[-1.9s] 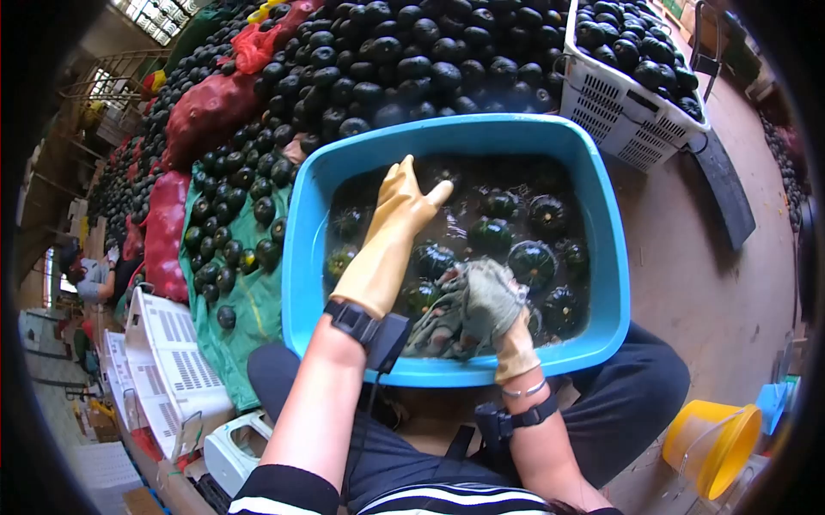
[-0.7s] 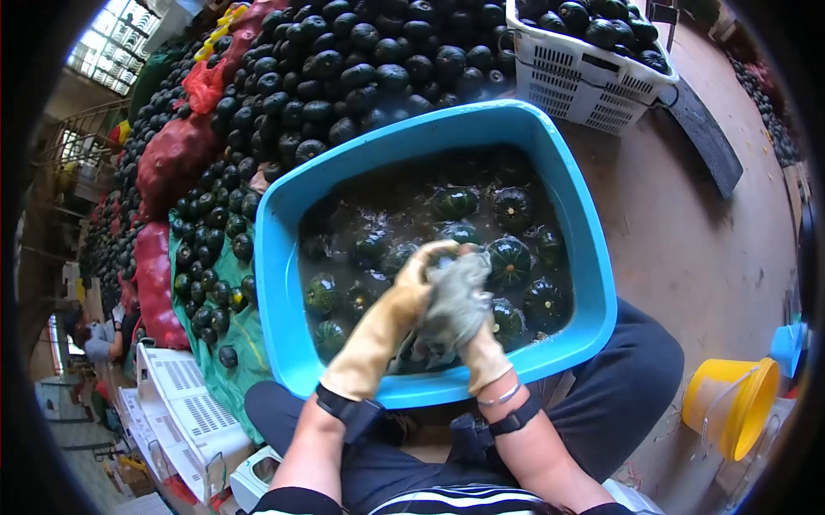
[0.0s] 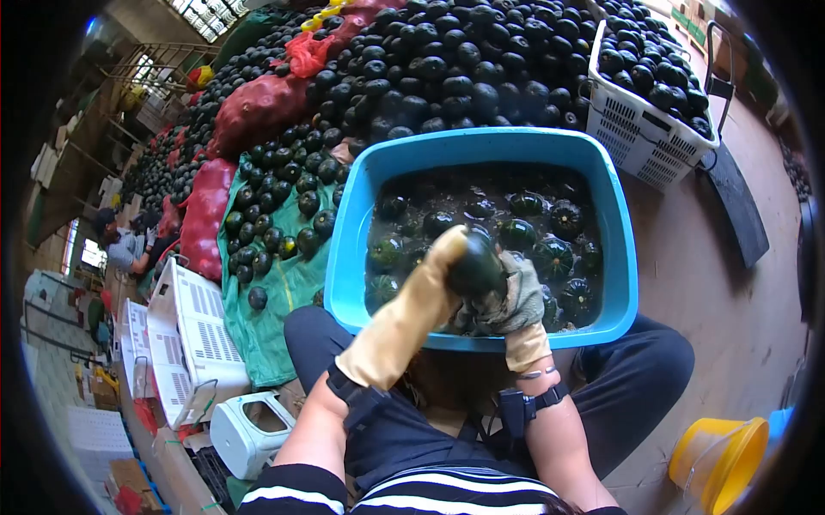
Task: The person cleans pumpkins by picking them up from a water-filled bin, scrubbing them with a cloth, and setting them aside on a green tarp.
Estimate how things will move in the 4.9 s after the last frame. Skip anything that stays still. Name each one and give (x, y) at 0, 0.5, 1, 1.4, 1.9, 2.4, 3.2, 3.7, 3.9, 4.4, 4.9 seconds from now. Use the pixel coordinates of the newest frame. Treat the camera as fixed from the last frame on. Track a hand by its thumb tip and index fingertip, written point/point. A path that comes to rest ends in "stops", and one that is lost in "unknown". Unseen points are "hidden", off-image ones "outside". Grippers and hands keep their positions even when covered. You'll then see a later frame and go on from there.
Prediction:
gray-green cloth: (514, 296) (510, 287) (491, 284) (516, 290) (522, 300) (506, 296) (500, 295) (530, 298) (508, 298) (496, 306) (515, 298)
dark green pumpkin: (385, 252) (385, 252) (415, 213) (495, 252) (496, 274) (467, 292) (474, 294) (502, 273) (483, 268) (470, 285) (487, 295)
left hand: (451, 240)/(461, 226) (387, 267)/(389, 224) (419, 210)/(429, 210) (492, 290)/(496, 226) (504, 295)/(468, 241) (453, 257)/(465, 260) (472, 243)/(476, 255) (505, 288)/(484, 244) (488, 283)/(476, 239) (454, 244)/(485, 256) (497, 327)/(484, 255)
right hand: (478, 292)/(496, 261) (493, 291)/(509, 272) (476, 279)/(484, 255) (478, 285)/(494, 255) (482, 288)/(499, 257) (483, 289)/(483, 268) (478, 288)/(475, 256) (494, 274)/(500, 260) (476, 289)/(494, 260) (476, 281)/(482, 263) (467, 298)/(473, 281)

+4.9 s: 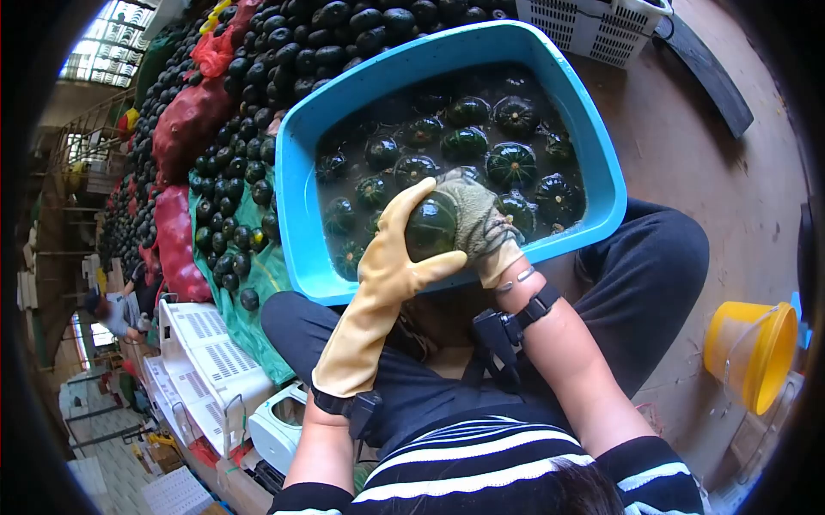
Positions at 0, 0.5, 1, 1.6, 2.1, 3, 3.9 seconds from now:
gray-green cloth: (478, 216) (465, 223) (453, 216) (432, 217) (473, 214) (470, 217) (491, 213)
dark green pumpkin: hidden hidden hidden (391, 191) (416, 215) (421, 211) (447, 200)
left hand: (459, 258)/(419, 180) (420, 226)/(409, 196) (313, 184)/(297, 169) (419, 194)/(397, 152) (429, 200)/(382, 162) (443, 220)/(406, 188) (484, 229)/(411, 167)
right hand: (424, 232)/(425, 211) (420, 220)/(420, 195) (443, 192)/(438, 170) (390, 211)/(398, 175) (435, 217)/(436, 181) (425, 220)/(428, 206) (441, 218)/(446, 184)

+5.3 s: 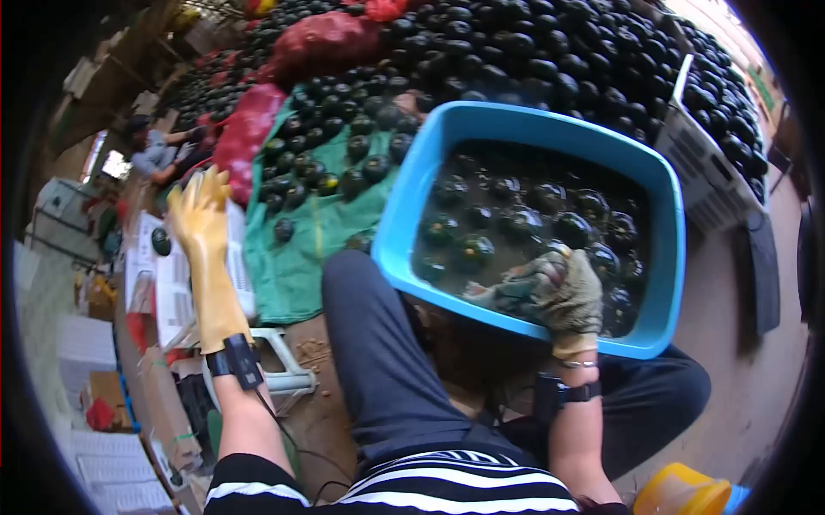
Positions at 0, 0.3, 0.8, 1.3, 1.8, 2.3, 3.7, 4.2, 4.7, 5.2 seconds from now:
gray-green cloth: (554, 291) (563, 289) (563, 273) (564, 288) (575, 295) (575, 291) (573, 282) (579, 292) (581, 301) (585, 295)
dark green pumpkin: (161, 241) (208, 226) hidden hidden hidden hidden hidden hidden hidden hidden
dark green pumpkin: hidden hidden (529, 237) (538, 272) (545, 280) (550, 262) (572, 236) (552, 257) (553, 277) (563, 259)
left hand: (187, 184)/(202, 170) (497, 228)/(497, 184) (532, 258)/(538, 200) (550, 256)/(535, 236) (573, 243)/(571, 262) (580, 288)/(558, 225) (584, 244)/(578, 219) (566, 287)/(561, 238) (580, 248)/(582, 253) (593, 284)/(582, 240)
right hand: (552, 272)/(562, 270) (561, 269)/(567, 263) (543, 253)/(549, 240) (548, 272)/(561, 257) (532, 294)/(564, 246) (547, 262)/(562, 252) (550, 257)/(570, 243) (548, 284)/(561, 270) (544, 295)/(560, 265) (561, 270)/(580, 256)

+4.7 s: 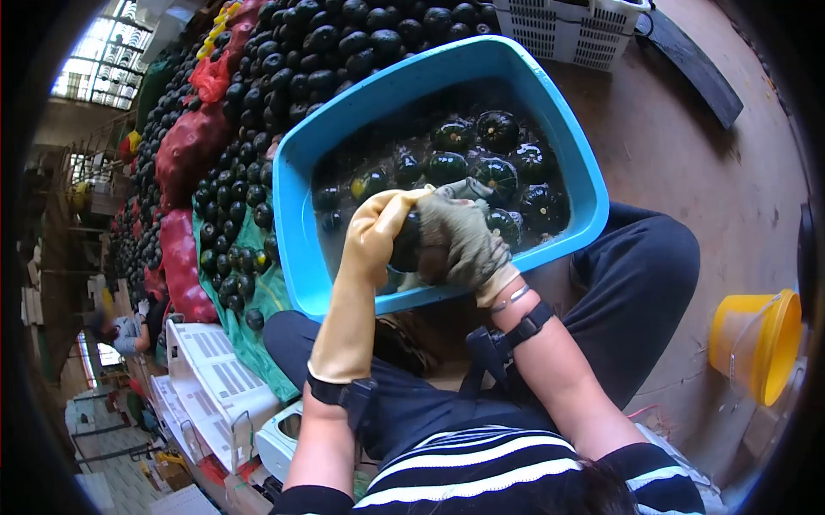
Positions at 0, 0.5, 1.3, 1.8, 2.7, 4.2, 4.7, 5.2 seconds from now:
gray-green cloth: (460, 238) (482, 222) (469, 232) (454, 228) (462, 244) (459, 238) (470, 233) (461, 226)
dark green pumpkin: (409, 239) (422, 211) (211, 213) hidden hidden hidden hidden hidden
dark green pumpkin: hidden hidden hidden (396, 215) (415, 221) (414, 237) (202, 218) hidden
left hand: (410, 197)/(424, 197) (440, 223)/(424, 182) (217, 229)/(240, 206) (412, 220)/(405, 212) (457, 248)/(375, 179) (435, 250)/(409, 209) (228, 223)/(244, 210) (381, 194)/(388, 191)
right hand: (416, 260)/(414, 222) (440, 216)/(452, 191) (458, 202)/(458, 184) (449, 195)/(444, 193) (405, 249)/(410, 201) (416, 248)/(417, 215) (447, 218)/(447, 201) (434, 221)/(435, 201)

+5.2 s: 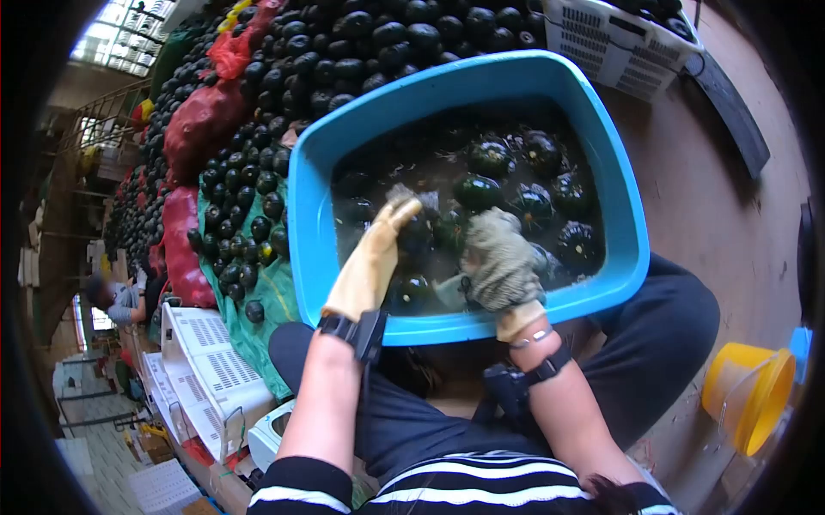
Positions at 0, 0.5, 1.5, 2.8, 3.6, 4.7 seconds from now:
gray-green cloth: (498, 261) (495, 287) (519, 289) (497, 273) (500, 265) (499, 287)
dark green pumpkin: (414, 232) (457, 276) (475, 268) (237, 235) hidden hidden
dark green pumpkin: hidden hidden hidden hidden (417, 290) (444, 301)
left hand: (413, 213)/(418, 206) (466, 296)/(458, 217) (440, 196)/(466, 202) (230, 245)/(262, 225) (485, 278)/(466, 224) (440, 254)/(445, 242)
right hand: (469, 252)/(474, 231) (446, 293)/(451, 257) (453, 293)/(477, 228) (475, 259)/(466, 240) (444, 276)/(456, 222) (449, 279)/(448, 263)

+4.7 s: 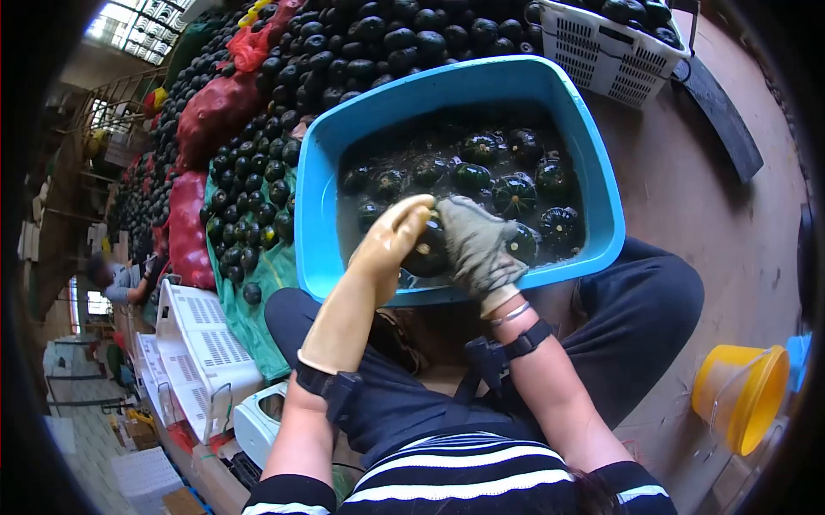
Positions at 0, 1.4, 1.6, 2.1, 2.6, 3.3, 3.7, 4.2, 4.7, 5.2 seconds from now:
dark green pumpkin: (427, 245) (408, 257) (339, 318) (149, 363) hidden hidden hidden hidden hidden hidden
dark green pumpkin: hidden hidden hidden (375, 274) (397, 273) (439, 245) (434, 240) (439, 237) (451, 241) (160, 335)
left hand: (427, 214)/(434, 209) (440, 226)/(443, 222) (417, 235)/(432, 230) (175, 281)/(187, 258) (405, 264)/(410, 255) (450, 263)/(422, 174) (443, 255)/(403, 223) (422, 191)/(425, 187) (454, 227)/(446, 222) (154, 344)/(159, 324)
right hand: (435, 237)/(434, 222) (435, 257)/(432, 224) (446, 252)/(439, 219) (451, 236)/(457, 204) (442, 233)/(449, 205) (413, 260)/(415, 212) (433, 243)/(445, 218) (431, 260)/(445, 207) (435, 252)/(438, 225) (457, 229)/(460, 202)

